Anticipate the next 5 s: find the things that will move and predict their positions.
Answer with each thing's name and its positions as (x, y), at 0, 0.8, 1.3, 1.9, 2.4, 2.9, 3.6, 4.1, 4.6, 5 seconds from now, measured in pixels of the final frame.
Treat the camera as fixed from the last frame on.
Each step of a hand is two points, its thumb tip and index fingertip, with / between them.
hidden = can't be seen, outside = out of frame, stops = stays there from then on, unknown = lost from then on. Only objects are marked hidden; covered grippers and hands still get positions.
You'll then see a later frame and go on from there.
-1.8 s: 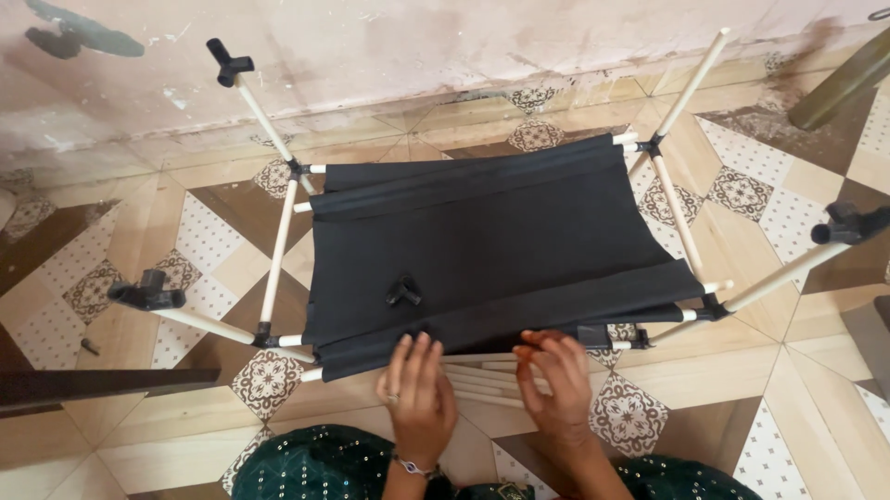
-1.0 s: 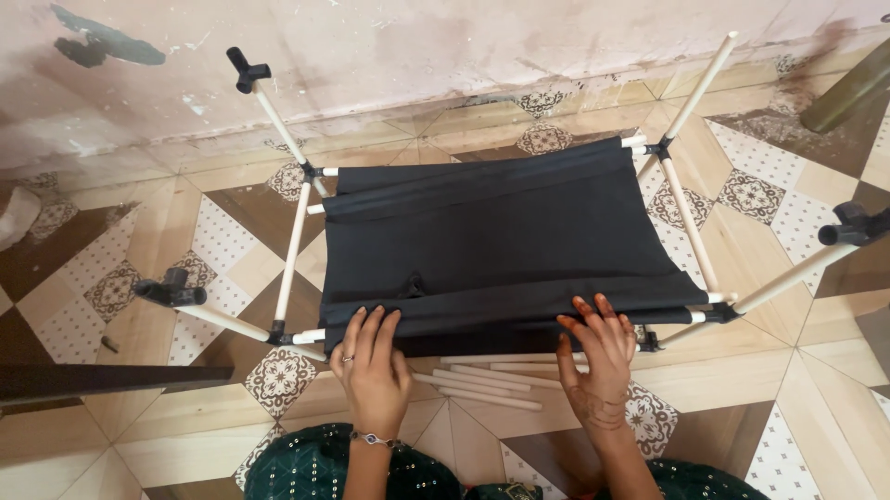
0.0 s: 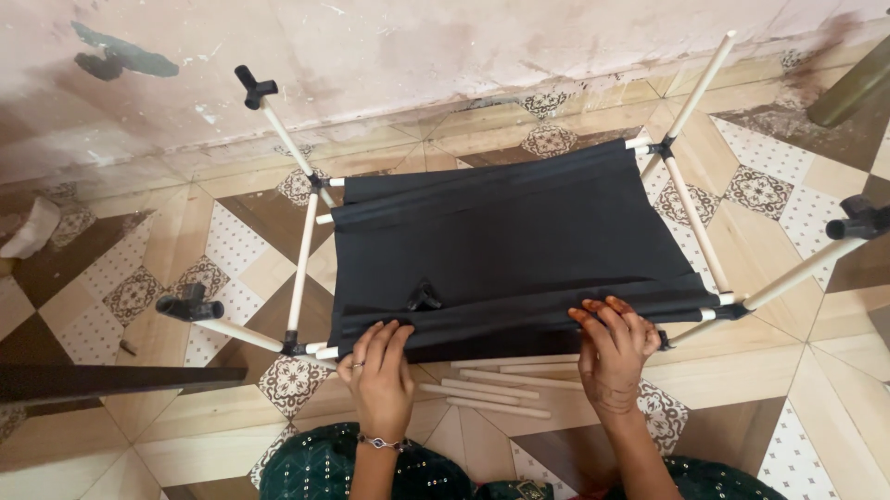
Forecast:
black plastic corner connector: (424, 297) (422, 304) (423, 297) (451, 282) (531, 274) (593, 263) (573, 274) (610, 281) (632, 286) (646, 300)
left hand: (399, 355)/(406, 327) (419, 314)/(413, 294) (419, 310)/(412, 287) (433, 299)/(446, 260) (525, 273)/(522, 264) (580, 262)/(579, 251) (554, 264)/(564, 260) (595, 268)/(598, 262) (624, 290)/(614, 259) (633, 294)/(625, 260)
right hand: (589, 330)/(578, 312) (590, 333)/(576, 312) (589, 334)/(577, 311) (645, 326)/(630, 304) (814, 296)/(804, 296) (730, 274)/(796, 251) (728, 268)/(754, 252) (730, 304)/(755, 301) (634, 311)/(644, 285) (635, 318)/(638, 283)

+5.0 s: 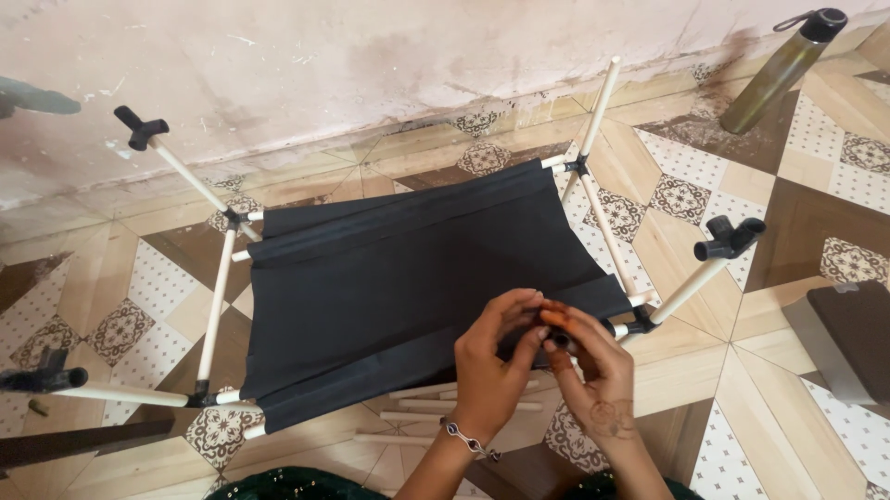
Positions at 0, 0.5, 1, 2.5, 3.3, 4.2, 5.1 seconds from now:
black plastic corner connector: (552, 331) (662, 332) (686, 162) (628, 46) (614, 52) (605, 58) (603, 53)
left hand: (540, 325)/(531, 291) (640, 325)/(638, 297) (659, 175)/(664, 154) (609, 74)/(601, 70) (608, 86)/(601, 75) stops
right hand: (551, 345)/(552, 309) (658, 351)/(666, 317) (698, 176)/(692, 149) (640, 40)/(630, 35) (626, 45)/(613, 39) (614, 51)/(609, 45) (603, 72)/(602, 49)

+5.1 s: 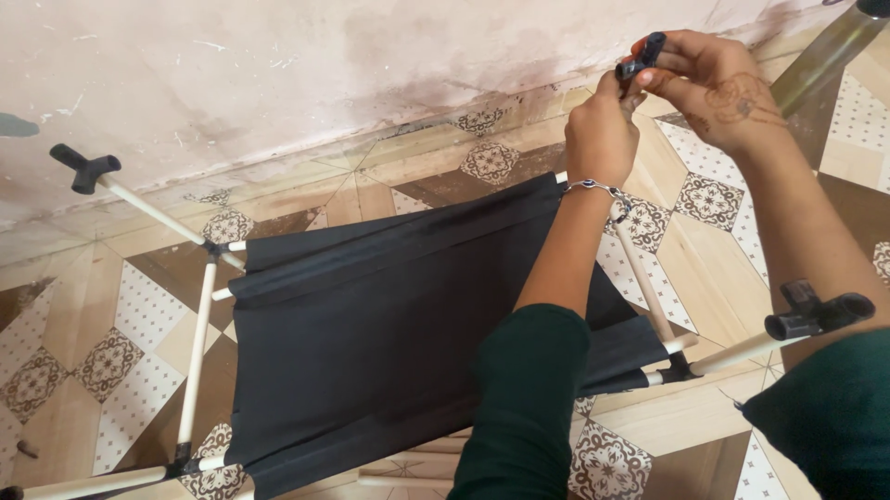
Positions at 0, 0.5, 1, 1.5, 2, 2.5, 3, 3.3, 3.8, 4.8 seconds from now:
left hand: (636, 94)/(624, 83) (636, 96)/(623, 84) (638, 94)/(624, 80) (630, 101)/(620, 83) (621, 108)/(623, 84) (619, 108)/(634, 77) (618, 101)/(629, 81) (620, 102)/(633, 86) (628, 94)/(634, 84) (628, 87)/(635, 88)

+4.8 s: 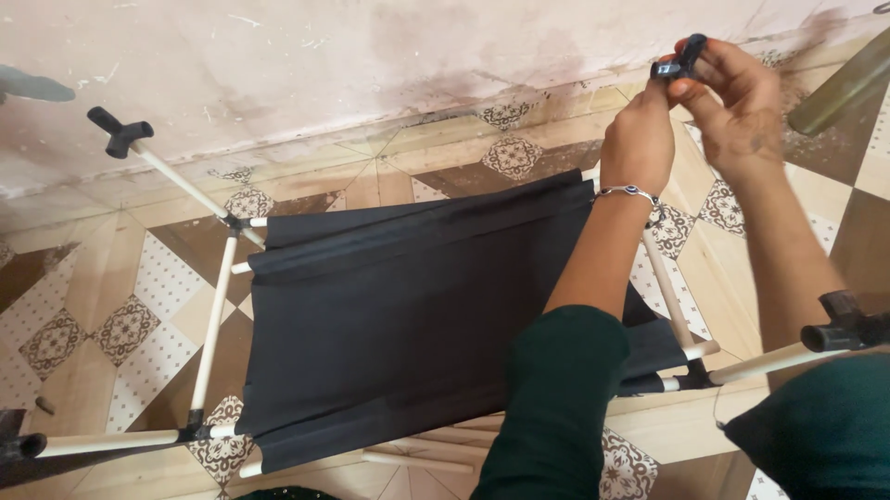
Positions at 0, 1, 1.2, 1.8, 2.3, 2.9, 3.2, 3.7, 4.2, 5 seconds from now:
black plastic corner connector: (680, 62) (685, 67) (683, 67) (678, 68) (679, 67) (687, 68) (696, 84) stops
black fabric shelf with white rods: (442, 321) (442, 321) (442, 321) (442, 321) (442, 321) (442, 321) (442, 321) (442, 321) (442, 321) (442, 343)
left hand: (665, 85)/(671, 86) (664, 82)/(677, 100) (663, 80)/(669, 103) (665, 87)/(667, 96) (669, 83)/(671, 91) (662, 78)/(678, 102) (666, 98)/(668, 94) (651, 124)/(656, 81) (679, 255)/(674, 230) (420, 459)/(441, 430)
right hand: (671, 85)/(681, 50) (683, 89)/(686, 53) (684, 94)/(690, 52) (675, 90)/(682, 50) (677, 89)/(682, 53) (688, 93)/(691, 55) (761, 219)/(733, 187) (693, 386)/(704, 356) (685, 371)/(694, 359) (686, 393)/(780, 404)

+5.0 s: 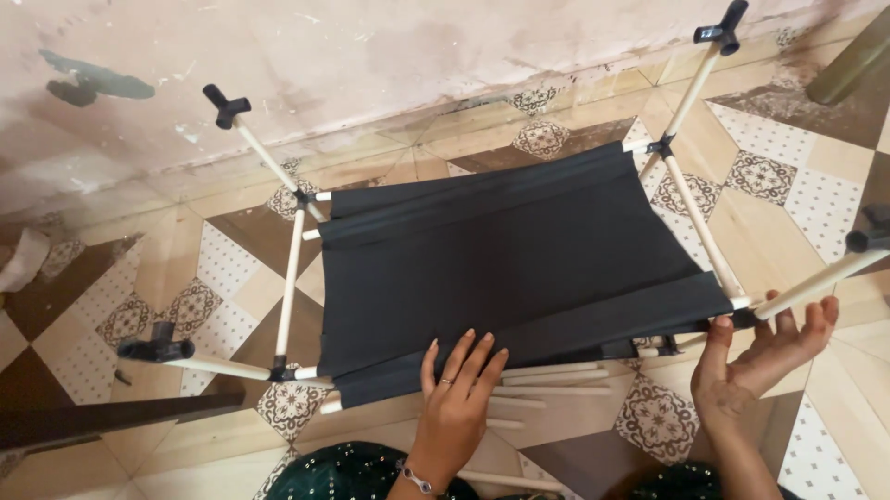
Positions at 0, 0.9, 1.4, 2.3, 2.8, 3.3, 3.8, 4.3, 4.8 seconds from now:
black fabric shelf with white rods: (501, 275) (481, 275) (487, 274) (482, 267) stops
left hand: (484, 381)/(502, 353) (383, 392)/(390, 375) (364, 382)/(362, 370) (364, 366)/(359, 361) (373, 364)/(362, 351) (374, 367)/(365, 362) (415, 386)/(410, 380) (438, 381)/(438, 372) (461, 400)/(458, 387)
right hand: (721, 315)/(808, 310) (564, 368)/(573, 349) (566, 369)/(571, 340) (576, 336)/(573, 318) (564, 349)/(573, 313) (572, 346)/(580, 312) (495, 423)/(508, 369) (493, 428)/(493, 379) (494, 422)/(510, 365)

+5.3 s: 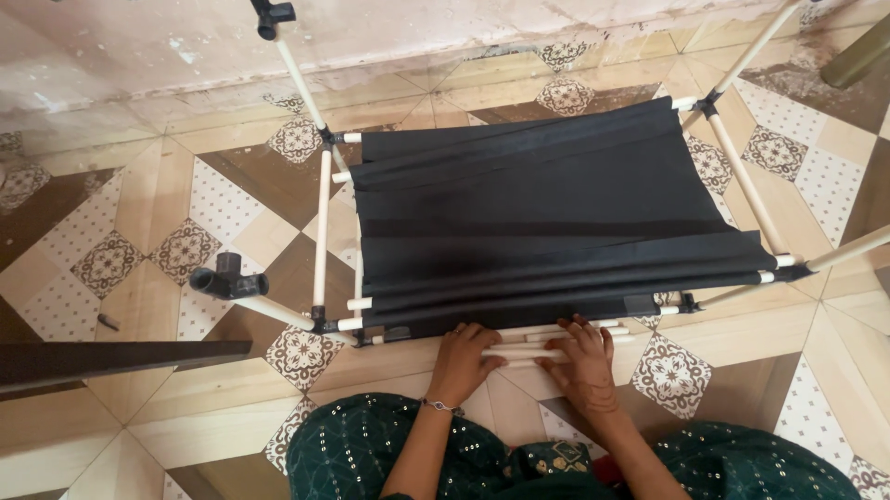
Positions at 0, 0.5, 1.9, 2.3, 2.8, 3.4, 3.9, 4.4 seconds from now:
black fabric shelf with white rods: (538, 211) (538, 211) (538, 211) (547, 212) (541, 212) (531, 212) (518, 217) (521, 210)
left hand: (507, 365)/(499, 344) (508, 373)/(505, 345) (366, 336)/(344, 338) (336, 319)/(312, 323) (244, 336)/(195, 326) (254, 306)/(208, 273) (256, 303)/(210, 274) (262, 303)/(219, 276)
right hand: (541, 361)/(548, 344) (529, 370)/(537, 346) (433, 332)/(427, 320) (367, 316)/(366, 296) (366, 304)/(358, 294) (331, 311)/(327, 283) (299, 296)/(303, 289) (282, 301)/(269, 293)

